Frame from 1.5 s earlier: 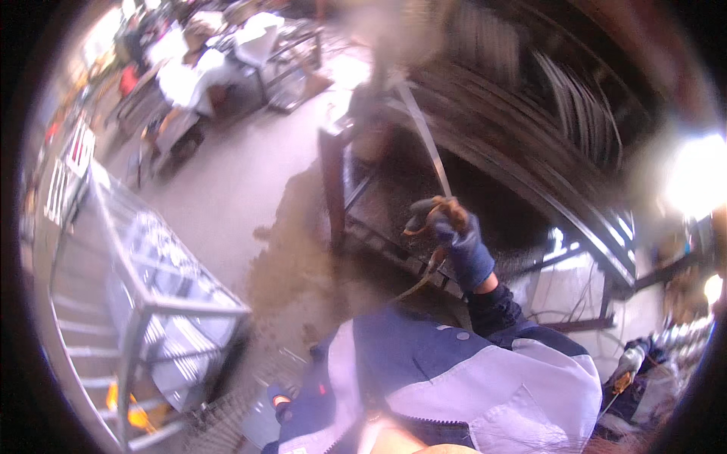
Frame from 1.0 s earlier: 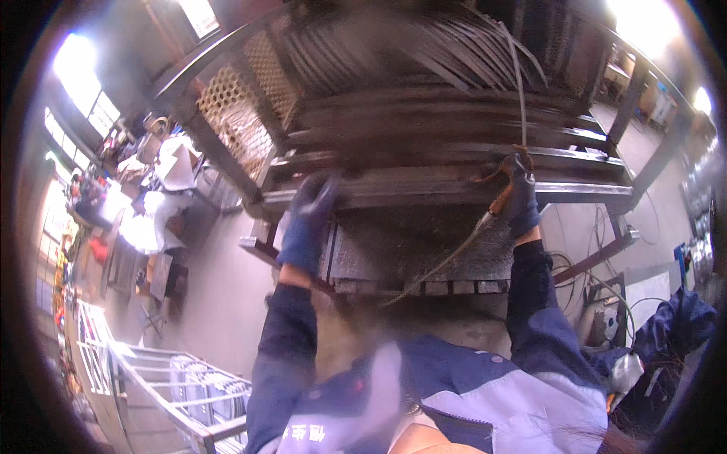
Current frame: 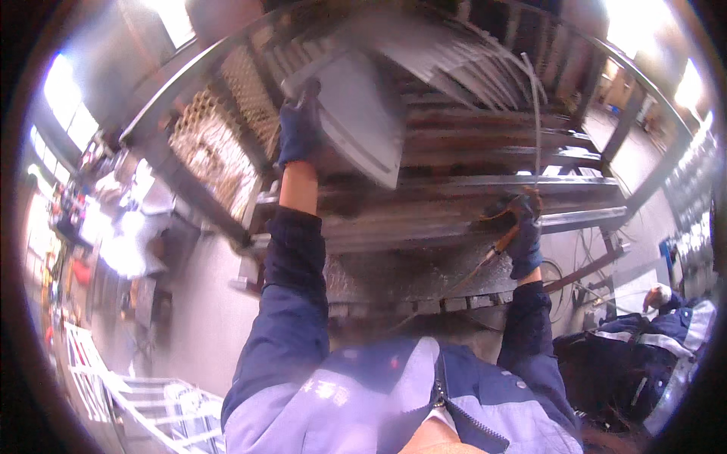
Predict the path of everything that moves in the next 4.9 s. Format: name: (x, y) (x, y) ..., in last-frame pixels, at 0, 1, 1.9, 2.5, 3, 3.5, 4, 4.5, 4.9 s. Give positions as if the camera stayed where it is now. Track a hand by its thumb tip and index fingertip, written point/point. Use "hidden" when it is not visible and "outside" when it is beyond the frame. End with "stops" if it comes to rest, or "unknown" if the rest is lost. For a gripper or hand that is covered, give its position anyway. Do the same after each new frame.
air blow gun with long nozzle: (532, 200) (342, 355) (220, 449) (201, 447) (185, 371) (196, 433) (236, 392) (212, 408) (226, 443)
gray cast metal cover plate: (354, 113) outside outside outside outside outside outside outside hidden
right hand: (506, 216)/(511, 201) (342, 372)/(332, 365) outside (211, 450)/(206, 453) (189, 382)/(195, 382) (205, 441)/(210, 429) (242, 396)/(235, 397) (225, 422)/(218, 420) (239, 448)/(237, 450)

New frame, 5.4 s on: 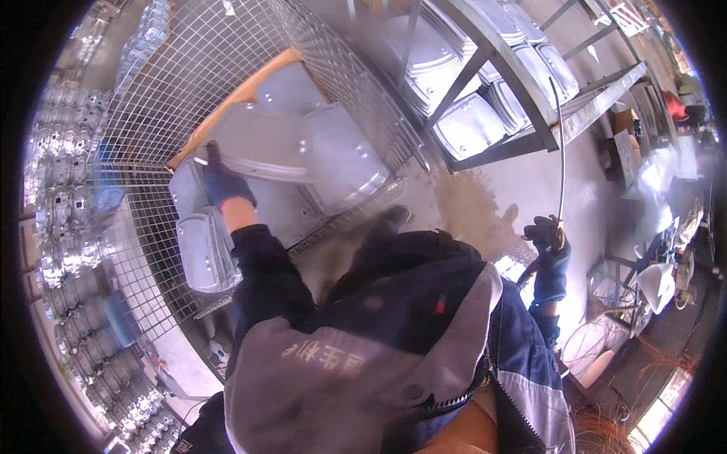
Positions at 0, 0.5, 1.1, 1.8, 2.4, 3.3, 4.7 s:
air blow gun with long nozzle: (556, 232) (558, 281) (540, 431) outside outside outside (572, 304)
gray cast metal cover plate: (259, 142) (345, 146) (364, 171) stops
gray cast metal cover plate: hidden hidden hidden hidden outside outside (542, 48)
left hand: (212, 146)/(221, 143) (329, 194)/(332, 198) (371, 175)/(369, 182) outside outside outside (538, 28)/(535, 8)
right hand: (538, 234)/(542, 219) (541, 275)/(548, 262) (542, 419)/(553, 416) outside outside outside (555, 312)/(555, 304)

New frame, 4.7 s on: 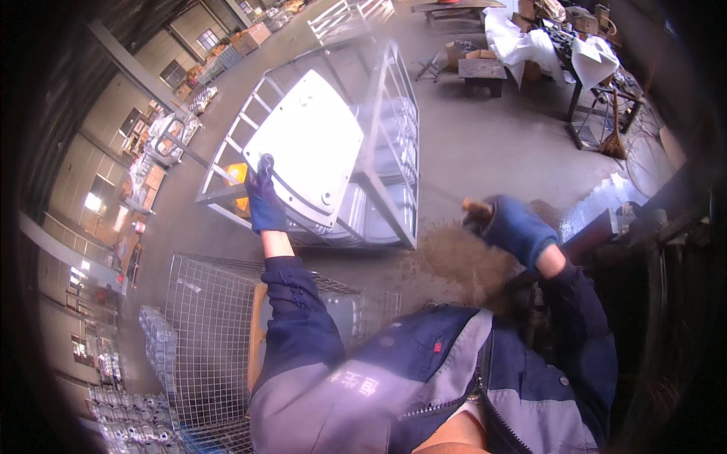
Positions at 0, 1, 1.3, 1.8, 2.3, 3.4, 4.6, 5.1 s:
air blow gun with long nozzle: (477, 209) (459, 195) (423, 149) (554, 185) (482, 224) (501, 303) hidden hidden
gray cast metal cover plate: (309, 148) (365, 178) (364, 177) (360, 147) (211, 346) (348, 318) stops
left hand: (269, 165)/(262, 156) (388, 226)/(389, 226) (386, 222)/(387, 223) (348, 185)/(343, 188) (160, 400)/(149, 383) (358, 344)/(372, 339) unknown
right hand: (469, 232)/(473, 227) (451, 208)/(450, 206) (415, 158)/(438, 166) (540, 197)/(535, 203) (473, 236)/(469, 237) (485, 314)/(485, 301) unknown

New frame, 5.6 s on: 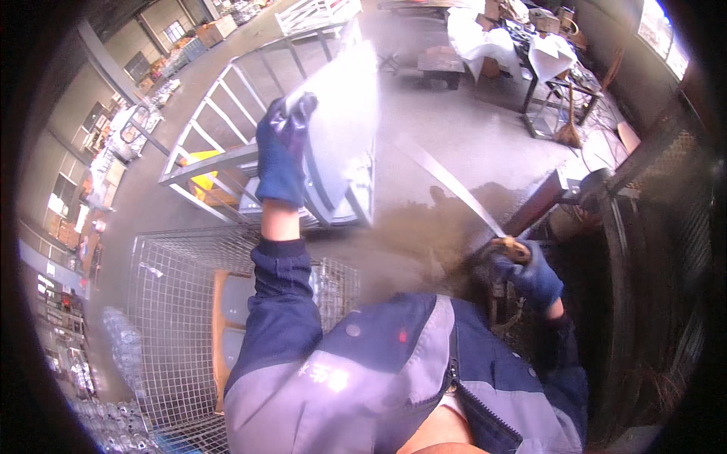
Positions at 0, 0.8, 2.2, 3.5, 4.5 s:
air blow gun with long nozzle: (512, 249) (372, 138) (494, 126) (424, 181) (633, 304)
gray cast metal cover plate: (338, 125) (260, 123) (317, 125) (297, 363) hidden
left hand: (303, 102)/(304, 100) (222, 130)/(226, 126) (309, 159)/(302, 155) (324, 383)/(311, 388) (429, 212)/(425, 217)
right hand: (498, 256)/(495, 246) (369, 156)/(367, 151) (482, 133)/(475, 132) (418, 197)/(416, 199) (626, 287)/(638, 280)

